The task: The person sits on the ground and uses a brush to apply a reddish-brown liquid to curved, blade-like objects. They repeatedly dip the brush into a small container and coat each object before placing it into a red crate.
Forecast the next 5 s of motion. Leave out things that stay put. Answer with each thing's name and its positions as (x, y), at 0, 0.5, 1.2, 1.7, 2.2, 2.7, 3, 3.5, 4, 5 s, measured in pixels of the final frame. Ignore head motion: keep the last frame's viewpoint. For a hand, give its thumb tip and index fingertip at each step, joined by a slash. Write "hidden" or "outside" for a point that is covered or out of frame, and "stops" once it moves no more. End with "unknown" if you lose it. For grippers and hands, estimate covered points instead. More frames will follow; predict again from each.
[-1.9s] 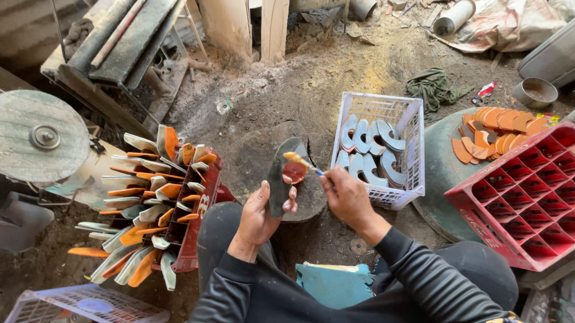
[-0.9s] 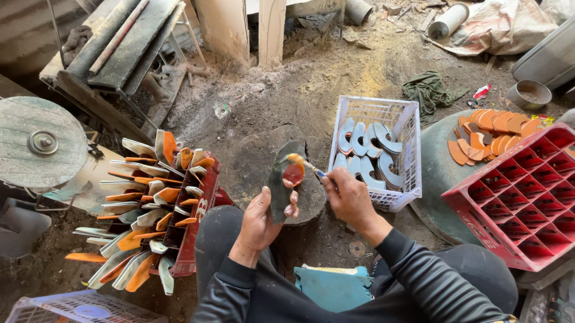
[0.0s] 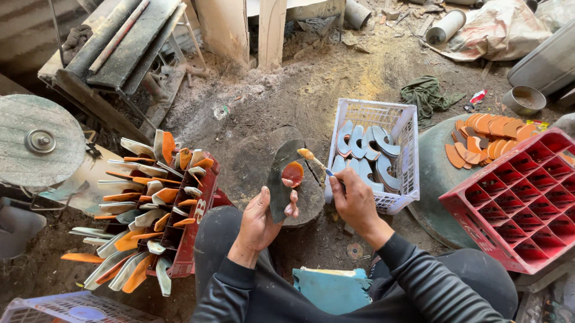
glue-coated toothbrush: (320, 164) (314, 172) (326, 155) (306, 175) (301, 184) (314, 163) (298, 178) (305, 174) (304, 166) (303, 165)
dark grey curved blade: (278, 178) (277, 176) (283, 176) (288, 183) (288, 185) (255, 167) (254, 168) (262, 168) (264, 170) (266, 171)
left hand: (262, 187)/(289, 183) (262, 186)/(288, 183) (266, 186)/(293, 184) (272, 189)/(299, 188) (273, 190)/(297, 190) (256, 189)/(267, 175) (268, 194)/(262, 178) (269, 193)/(255, 178) (271, 195)/(257, 180) (272, 197)/(259, 183)
right hand: (332, 180)/(337, 180) (328, 184)/(334, 184) (337, 175)/(343, 177) (326, 182)/(332, 183) (322, 193)/(328, 193) (325, 169)/(331, 168) (308, 181)/(313, 178) (313, 178)/(324, 174) (316, 175)/(325, 173) (319, 171)/(324, 176)

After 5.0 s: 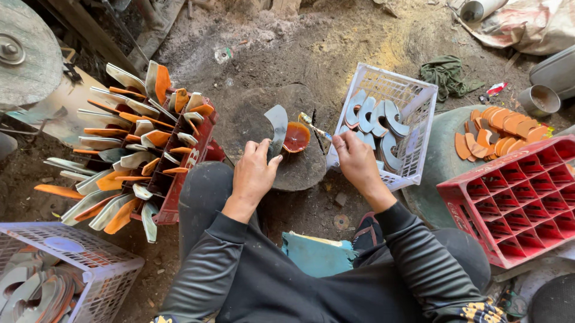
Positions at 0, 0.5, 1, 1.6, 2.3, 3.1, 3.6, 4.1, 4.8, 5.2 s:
glue-coated toothbrush: (319, 130) (320, 122) (298, 152) (309, 148) (315, 146) (305, 158) (326, 140) (323, 139) (299, 172) (317, 148)
dark grey curved blade: (279, 131) (283, 136) (287, 135) (293, 139) (304, 147) (300, 145) stops
left hand: (280, 159)/(269, 143) (279, 164)/(270, 146) (281, 164)/(273, 151) (285, 169)/(278, 154) (289, 174)/(287, 154) (285, 171)/(282, 153) stops
right hand: (335, 140)/(339, 146) (334, 142)/(338, 144) (317, 159)/(325, 162) (323, 158)/(332, 160) (332, 150)/(340, 152) (320, 167)/(331, 169) (336, 150)/(346, 154) (336, 149)/(343, 152) (314, 182)/(324, 182) (330, 158)/(339, 161)

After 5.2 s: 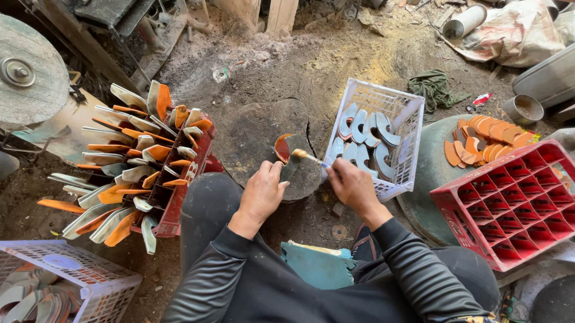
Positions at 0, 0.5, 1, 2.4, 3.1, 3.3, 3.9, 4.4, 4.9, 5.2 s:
glue-coated toothbrush: (314, 160) (331, 137) (319, 147) (339, 138) (327, 137) (326, 139) (327, 142) stops
dark grey curved blade: (296, 156) (298, 158) (295, 162) (292, 159) (174, 197) (175, 216) (160, 217) (158, 214) (161, 214) (163, 213)
left hand: (287, 183)/(280, 165) (288, 186)/(283, 165) (285, 170)/(298, 170) (277, 161)/(300, 164) (178, 221)/(174, 207) (182, 225)/(181, 222) (172, 225)/(173, 225) (158, 216)/(180, 211) (171, 212)/(185, 215) (165, 220)/(180, 217)
right hand: (327, 169)/(335, 172) (340, 152)/(346, 157) (333, 160)/(332, 164) (347, 158)/(347, 160) (338, 153)/(346, 158) (338, 155)/(346, 159) stops

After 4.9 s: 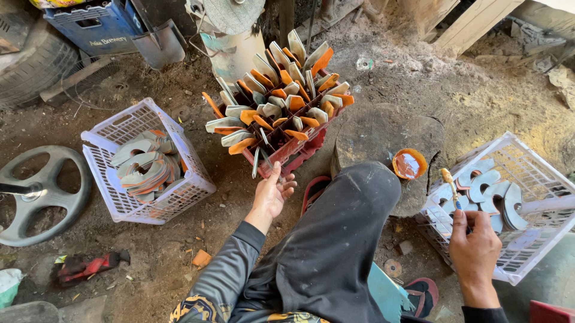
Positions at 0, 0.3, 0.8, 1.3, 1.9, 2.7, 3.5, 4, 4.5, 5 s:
glue-coated toothbrush: (453, 189) (452, 190) (451, 191) (451, 190) (450, 190) (448, 192) (491, 197) outside (513, 239) (477, 189)
left hand: (277, 165)/(281, 173) (266, 167)/(276, 172) (275, 159)/(280, 164) (280, 156)/(282, 163) (280, 157)/(285, 168) (288, 172)/(287, 170) (311, 191)/(314, 190) (466, 202)/(469, 191) (477, 176)/(472, 174) (469, 171)/(462, 172)
right hand: (458, 211)/(463, 220) (457, 211)/(463, 221) (457, 211)/(463, 221) (457, 212)/(464, 221) (457, 212)/(463, 221) (454, 212)/(462, 219) (499, 220)/(487, 220) (566, 267)/(571, 273) (507, 247)/(509, 250) (458, 192)/(478, 193)

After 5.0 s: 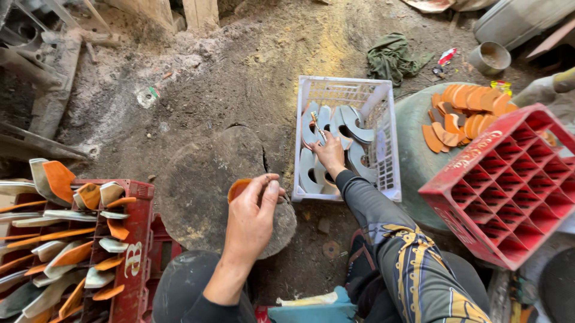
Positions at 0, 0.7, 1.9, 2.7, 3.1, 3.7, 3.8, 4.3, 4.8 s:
glue-coated toothbrush: (319, 128) (312, 132) (371, 230) (405, 227) (375, 233) (395, 217) (430, 213) (505, 208) (510, 205)
light grey curved blades: hidden (312, 134) (342, 200) (383, 207) (323, 198) (335, 225) (334, 210) (333, 218) (336, 221)
orange curved blade: hidden hidden (337, 219) (345, 251) (353, 245) (363, 229) (400, 219) (497, 202) (491, 207)
left hand: (275, 183)/(275, 177) (278, 186)/(278, 180) (330, 215)/(349, 211) (319, 216)/(339, 203) (325, 215)/(347, 208) (330, 208)/(338, 212) (324, 208)/(333, 212) (325, 214)/(332, 211) (332, 226)/(334, 202)
right hand: (309, 144)/(323, 131) (308, 145)/(319, 140) (340, 250)/(349, 218) (374, 250)/(382, 226) (347, 262)/(355, 235) (373, 234)/(368, 226) (402, 227)/(395, 222) (477, 206)/(476, 205) (486, 208)/(513, 215)

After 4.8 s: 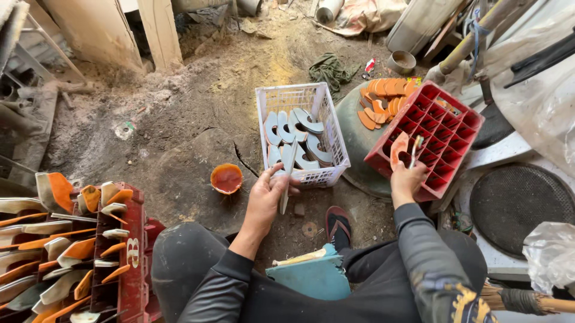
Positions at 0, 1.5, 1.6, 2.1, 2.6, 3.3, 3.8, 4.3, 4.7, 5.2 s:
glue-coated toothbrush: (415, 152) (298, 191) (296, 196) (315, 186) (305, 194) (312, 194) (324, 178) (241, 187) (228, 182) (232, 167)
light grey curved blades: (287, 177) (289, 167) (287, 175) (296, 176) (286, 184) (292, 178) (270, 168) (173, 141) (174, 140) (159, 143)
left hand: (284, 177)/(284, 165) (273, 178)/(292, 170) (275, 179)/(288, 168) (291, 184)/(295, 172) (283, 177)/(295, 176) (286, 184)/(299, 184) (270, 172)/(279, 168) (188, 152)/(186, 144) (188, 152)/(184, 148) (174, 156)/(171, 151)
right hand: (401, 158)/(419, 159) (295, 199)/(299, 182) (296, 203)/(300, 186) (297, 207)/(298, 188) (291, 218)/(288, 199) (295, 216)/(295, 196) (308, 202)/(315, 178) (263, 187)/(265, 183) (243, 180)/(244, 179) (254, 164)/(259, 170)

